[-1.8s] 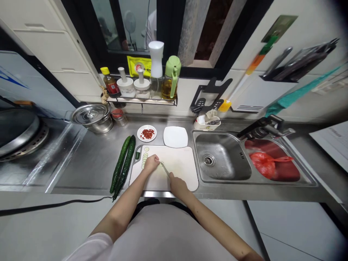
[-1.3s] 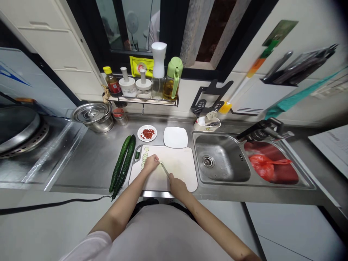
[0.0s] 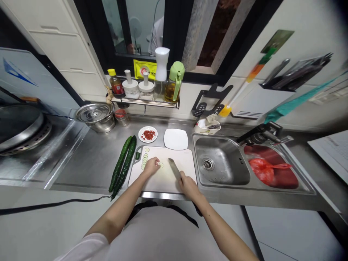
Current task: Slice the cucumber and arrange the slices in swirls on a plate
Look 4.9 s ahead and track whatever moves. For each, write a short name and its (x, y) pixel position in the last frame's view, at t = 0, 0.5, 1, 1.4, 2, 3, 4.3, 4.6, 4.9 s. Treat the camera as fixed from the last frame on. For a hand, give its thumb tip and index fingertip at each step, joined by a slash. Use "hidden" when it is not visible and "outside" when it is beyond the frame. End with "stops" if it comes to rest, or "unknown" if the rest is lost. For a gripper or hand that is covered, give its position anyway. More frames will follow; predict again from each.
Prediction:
cleaver with black handle: (177, 174) (181, 167) stops
thin cucumber slice: (160, 165) (161, 164) (162, 165) (159, 165) (142, 167) stops
left hand: (158, 165)/(159, 163) (159, 166)/(160, 163) (159, 165)/(160, 164) (157, 167)/(159, 166) (141, 169)/(142, 169) (141, 166)/(142, 164) (147, 149)/(148, 148) stops
right hand: (182, 180)/(180, 176) (186, 174)/(184, 171) stops

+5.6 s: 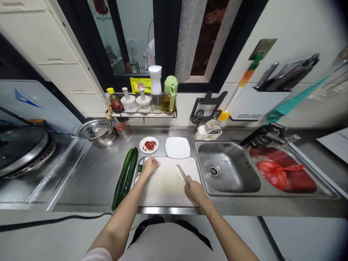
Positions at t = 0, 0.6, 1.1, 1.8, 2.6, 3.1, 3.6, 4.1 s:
cleaver with black handle: (184, 176) (184, 177) (175, 186) (174, 186) (172, 184) (173, 185) stops
thin cucumber slice: (158, 164) (165, 175) stops
left hand: (158, 164)/(157, 163) (161, 175)/(162, 172) stops
right hand: (190, 185)/(188, 181) (190, 186)/(188, 181) (183, 195)/(180, 191) (182, 195)/(178, 191) (180, 194)/(176, 189) (181, 195)/(177, 190) (181, 196)/(177, 190) (183, 198)/(179, 192)

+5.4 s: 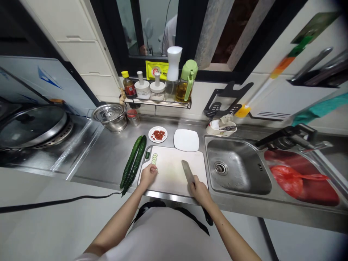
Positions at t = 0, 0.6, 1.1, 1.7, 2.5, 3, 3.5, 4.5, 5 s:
cleaver with black handle: (190, 176) (202, 175) (203, 175) (203, 173) (203, 170) stops
white square plate: (186, 140) (186, 140) (186, 140) (186, 140) (186, 140) (187, 140) (186, 141) (176, 168) (176, 168)
left hand: (158, 171)/(158, 169) (150, 171)/(151, 170) (149, 172)/(150, 170) (151, 170)/(152, 168) (172, 149)/(171, 146) (174, 145)/(174, 142) (172, 144)/(174, 144) (161, 174)/(160, 170) (161, 174)/(161, 170)
right hand: (191, 184)/(190, 181) (203, 175)/(202, 174) (204, 174)/(209, 170) (202, 173)/(206, 171) (205, 161)/(209, 158) (199, 145)/(200, 143) (200, 146)/(198, 145) (191, 174)/(190, 171) (191, 175)/(189, 171)

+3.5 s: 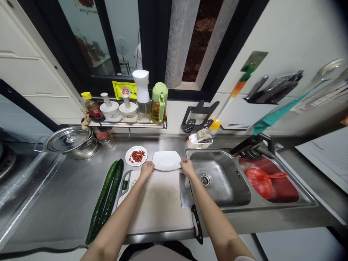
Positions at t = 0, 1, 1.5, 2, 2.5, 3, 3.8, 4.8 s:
white square plate: (166, 160) (157, 197) (157, 196) (157, 196) (157, 196) (157, 196) (157, 199) (157, 199)
thin cucumber slice: (129, 203) (129, 203) (129, 203) (129, 203) (129, 203) (129, 203) (130, 205) (146, 195)
left hand: (153, 165)/(154, 164) (140, 209)/(140, 202) (141, 208)/(141, 201) (140, 208)/(140, 201) (140, 208)/(140, 200) (140, 207)/(141, 200) (126, 208)/(124, 205) (143, 202)/(140, 197)
right hand: (181, 163)/(179, 161) (175, 200)/(174, 195) (176, 201)/(174, 195) (175, 202)/(173, 195) (175, 202)/(173, 194) (176, 202)/(174, 195) (177, 198)/(176, 192) (151, 198)/(149, 194)

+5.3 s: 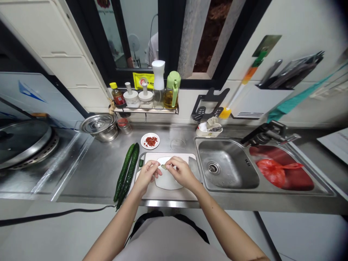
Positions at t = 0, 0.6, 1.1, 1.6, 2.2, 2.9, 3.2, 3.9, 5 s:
thin cucumber slice: (164, 167) (164, 168) (163, 165) (165, 165) (168, 165) (169, 159) stops
left hand: (159, 163)/(159, 165) (164, 166)/(161, 162) (165, 166)/(161, 160) (166, 165)/(164, 158) (167, 165)/(167, 159) (167, 161)/(169, 156) stops
right hand: (167, 165)/(166, 168) (167, 168)/(164, 169) (167, 168)/(166, 170) (168, 166)/(168, 170) (171, 165)/(171, 168) (172, 162)/(171, 164) stops

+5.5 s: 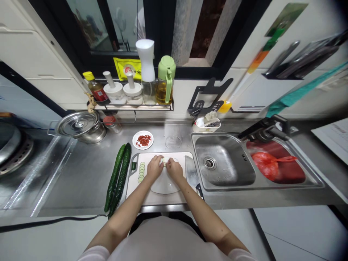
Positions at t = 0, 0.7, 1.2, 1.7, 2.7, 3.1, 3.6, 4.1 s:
thin cucumber slice: (140, 181) (140, 181) (140, 181) (139, 181) (151, 187) (152, 187) (153, 188) (155, 187)
left hand: (162, 163)/(163, 157) (136, 183)/(136, 179) (138, 178)/(138, 175) (139, 182)/(137, 181) (151, 188)/(147, 184) (153, 188)/(150, 186) (151, 190)/(153, 189) (154, 188)/(153, 181)
right hand: (168, 163)/(168, 163) (179, 178)/(179, 180) (171, 179)/(171, 181) (170, 187)/(170, 190) (152, 185)/(153, 184) (153, 186)/(154, 186) (155, 187)/(156, 189) (159, 185)/(159, 187)

